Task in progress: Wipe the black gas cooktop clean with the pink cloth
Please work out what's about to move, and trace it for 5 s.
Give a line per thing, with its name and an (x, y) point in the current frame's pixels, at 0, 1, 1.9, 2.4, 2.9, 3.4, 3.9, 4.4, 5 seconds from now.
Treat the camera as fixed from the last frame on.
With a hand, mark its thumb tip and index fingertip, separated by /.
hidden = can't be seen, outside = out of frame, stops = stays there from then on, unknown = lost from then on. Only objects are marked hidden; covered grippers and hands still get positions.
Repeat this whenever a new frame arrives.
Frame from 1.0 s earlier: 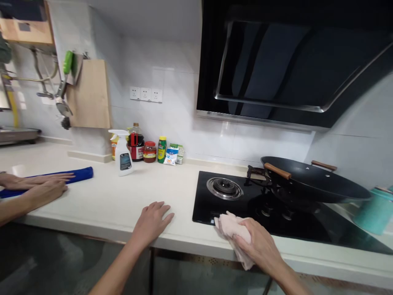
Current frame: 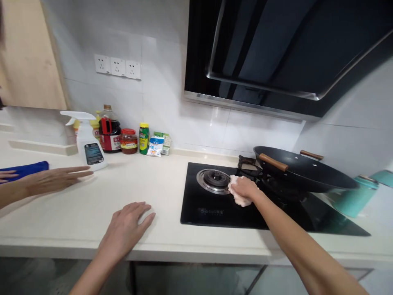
pink cloth: (239, 190) (215, 235) (314, 237) (213, 239) (207, 209) (222, 220) (214, 220) (248, 184) (222, 194)
right hand: (230, 186)/(235, 185) (214, 245)/(211, 233) (313, 230)/(313, 231) (202, 248)/(210, 225) (217, 203)/(214, 196) (224, 213)/(222, 199) (213, 214)/(216, 213) (244, 175)/(246, 172) (216, 207)/(221, 199)

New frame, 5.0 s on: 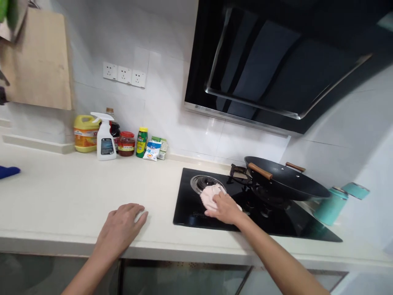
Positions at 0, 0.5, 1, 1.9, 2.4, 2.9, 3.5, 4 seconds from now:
pink cloth: (214, 199) (179, 219) (200, 215) (236, 233) (235, 228) (136, 218) (167, 250) (224, 249)
left hand: (145, 213)/(144, 212) (144, 212)/(143, 212) (142, 212)/(142, 212) (263, 250)/(253, 222) (249, 242)/(245, 218) (149, 219)/(150, 204) (186, 256)/(179, 236) (236, 275)/(239, 245)
right hand: (207, 210)/(212, 203) (170, 228)/(174, 227) (226, 209)/(225, 211) (272, 222)/(262, 221) (268, 222)/(261, 220) (258, 240)/(254, 231) (257, 250)/(253, 237) (260, 253)/(253, 238)

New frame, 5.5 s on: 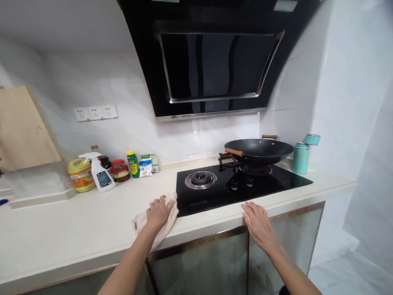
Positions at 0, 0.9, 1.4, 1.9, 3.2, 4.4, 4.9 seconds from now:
pink cloth: (158, 220) (204, 195) (222, 179) (221, 183) (247, 198) (273, 197) (209, 222)
left hand: (171, 204)/(165, 200) (209, 186)/(209, 181) (229, 175)/(230, 170) (229, 178)/(229, 177) (235, 203)/(235, 194) (197, 211)/(193, 208) (194, 212)/(192, 209)
right hand: (246, 215)/(242, 206) (276, 190)/(273, 189) (278, 194)/(273, 188) (280, 194)/(274, 188) (239, 202)/(238, 188) (271, 196)/(273, 195) (208, 239)/(203, 222)

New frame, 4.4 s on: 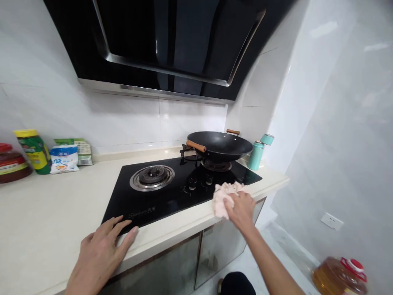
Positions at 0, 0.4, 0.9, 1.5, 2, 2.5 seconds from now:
pink cloth: (228, 200) (150, 244) (235, 201) (228, 206) (148, 265) (196, 225)
left hand: (133, 231)/(131, 223) (128, 233)/(129, 225) (131, 231)/(130, 225) (136, 231)/(132, 223) (124, 231)/(128, 228) (124, 231)/(130, 230)
right hand: (227, 199)/(229, 196) (145, 268)/(140, 248) (240, 214)/(235, 196) (227, 217)/(220, 202) (156, 265)/(146, 259) (202, 238)/(189, 219)

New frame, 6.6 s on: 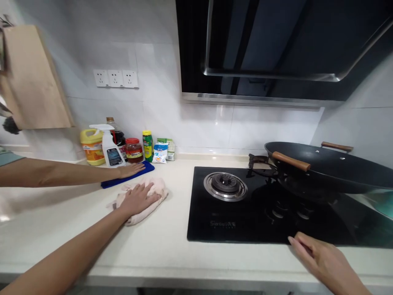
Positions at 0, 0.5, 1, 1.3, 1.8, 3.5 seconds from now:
pink cloth: (141, 201) (179, 174) (188, 183) (185, 219) (135, 224) (249, 175)
left hand: (158, 195)/(152, 184) (192, 168)/(187, 166) (204, 179)/(198, 173) (203, 215)/(198, 198) (154, 218)/(150, 202) (265, 178)/(257, 171)

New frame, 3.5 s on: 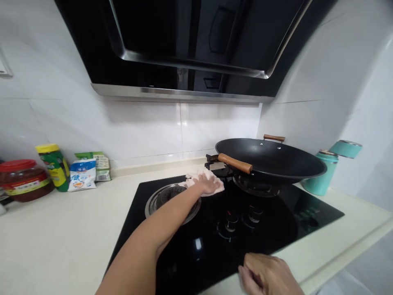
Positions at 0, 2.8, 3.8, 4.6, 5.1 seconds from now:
pink cloth: (204, 184) (186, 179) (196, 242) (201, 286) (202, 286)
left hand: (220, 185)/(213, 177) (205, 178)/(195, 174) (216, 266)/(214, 240) outside/(232, 288) outside/(226, 290)

